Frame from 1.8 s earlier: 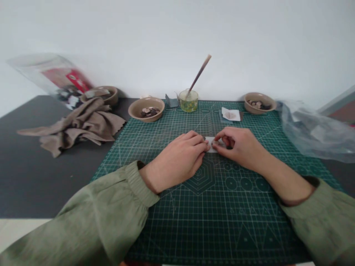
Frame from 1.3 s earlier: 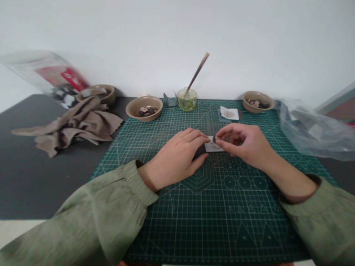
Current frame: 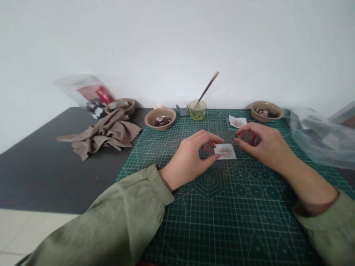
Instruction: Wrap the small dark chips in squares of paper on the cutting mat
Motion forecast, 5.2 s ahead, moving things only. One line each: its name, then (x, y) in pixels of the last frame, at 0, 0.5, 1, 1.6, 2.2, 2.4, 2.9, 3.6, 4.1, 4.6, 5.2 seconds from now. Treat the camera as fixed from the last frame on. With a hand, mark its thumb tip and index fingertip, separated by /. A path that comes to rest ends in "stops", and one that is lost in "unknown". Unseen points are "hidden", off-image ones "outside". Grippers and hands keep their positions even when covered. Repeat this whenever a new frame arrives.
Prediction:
teal sandpaper square: (181, 111) (183, 110) (179, 100) (213, 151) (92, 88) (98, 92) (120, 105) stops
grey sandpaper piece: (187, 109) (187, 109) (187, 109) (187, 109) (187, 109) (187, 109) (187, 109) (187, 109) (179, 108) (141, 81) (122, 88)
left hand: (218, 154)/(224, 144) (180, 105)/(175, 101) (176, 98)/(172, 96) (213, 155)/(203, 149) (101, 93)/(102, 89) (107, 92)/(106, 92) (119, 101)/(115, 98) (119, 101)/(116, 98) (181, 113)/(179, 108) (140, 89)/(140, 91) (115, 106)/(112, 104)
right hand: (235, 142)/(237, 137) (241, 135)/(239, 134) (242, 135)/(240, 133) (219, 144)/(220, 143) (220, 142)/(216, 139) (218, 146)/(214, 143) (218, 148)/(213, 145) stops

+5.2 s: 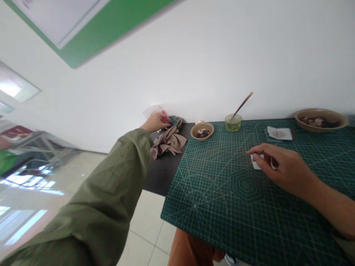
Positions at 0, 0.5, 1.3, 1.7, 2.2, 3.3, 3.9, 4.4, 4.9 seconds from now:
grey sandpaper piece: (177, 111) (169, 114) (168, 116) hidden hidden hidden hidden hidden hidden
left hand: (170, 122)/(168, 121) (169, 115)/(168, 116) (170, 120)/(167, 117) (172, 121)/(171, 119) (172, 123)/(171, 120) (175, 124)/(173, 123) (172, 120)/(170, 120) (175, 121)/(171, 122) (174, 122)/(171, 121)

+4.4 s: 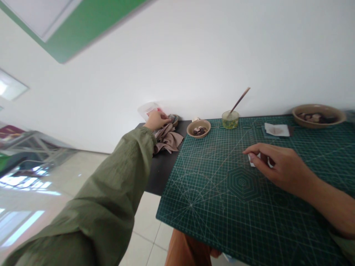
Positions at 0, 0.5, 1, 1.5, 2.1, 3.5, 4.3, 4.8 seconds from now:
left hand: (171, 119)/(167, 119) (170, 120)/(168, 119) (165, 116)/(162, 115) (168, 119)/(166, 115) (168, 121)/(166, 118) (166, 114)/(164, 114) (263, 172)/(262, 157) (262, 168)/(263, 157)
right hand: (251, 157)/(246, 154) (252, 158)/(246, 155) (251, 157)/(246, 154) (251, 157)/(245, 154) (252, 157)/(245, 155) (252, 156)/(246, 154) (275, 147)/(278, 141) (273, 155)/(278, 151)

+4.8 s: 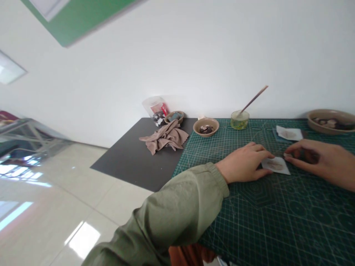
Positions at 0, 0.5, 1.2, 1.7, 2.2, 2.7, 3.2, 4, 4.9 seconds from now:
left hand: (275, 172)/(275, 160) (274, 172)/(285, 164) (177, 112)/(174, 109) (176, 115)/(173, 112) (177, 116)/(173, 113) (176, 116)/(173, 113) (176, 111)/(173, 107) (271, 178)/(279, 156) (274, 168)/(277, 158)

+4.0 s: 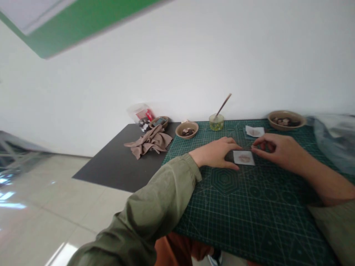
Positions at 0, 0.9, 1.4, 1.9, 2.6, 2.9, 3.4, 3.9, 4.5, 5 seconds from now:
small dark chip: (252, 148) (247, 153) (247, 157) (249, 157) (246, 155) (244, 154) (248, 155) (243, 155) (247, 154) (247, 155)
left hand: (239, 171)/(245, 152) (242, 162)/(244, 154) stops
right hand: (253, 150)/(255, 148) (246, 156)/(249, 152) (247, 158)/(250, 158) stops

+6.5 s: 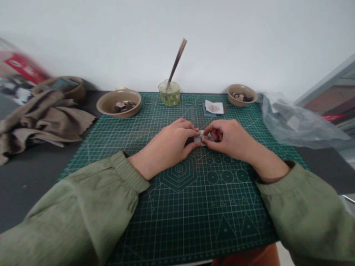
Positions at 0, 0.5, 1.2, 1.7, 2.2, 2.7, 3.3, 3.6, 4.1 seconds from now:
small dark chip: (202, 137) (206, 137) (207, 137) (203, 136) (207, 138) (202, 135) (203, 136) (204, 135) (210, 124)
left hand: (201, 144)/(202, 137) (202, 144)/(203, 137) (201, 144)/(202, 136) (201, 143)/(202, 136) (202, 143)/(203, 136) (201, 143)/(202, 138) (201, 143)/(203, 138) (201, 143)/(203, 137) (208, 134)/(207, 116)
right hand: (206, 141)/(206, 137) (206, 141)/(207, 137) (207, 140)/(207, 137) (207, 140)/(206, 137) (206, 141)/(207, 138) (206, 140)/(206, 137) (206, 140)/(206, 137) (206, 140)/(207, 137) (210, 125)/(211, 120)

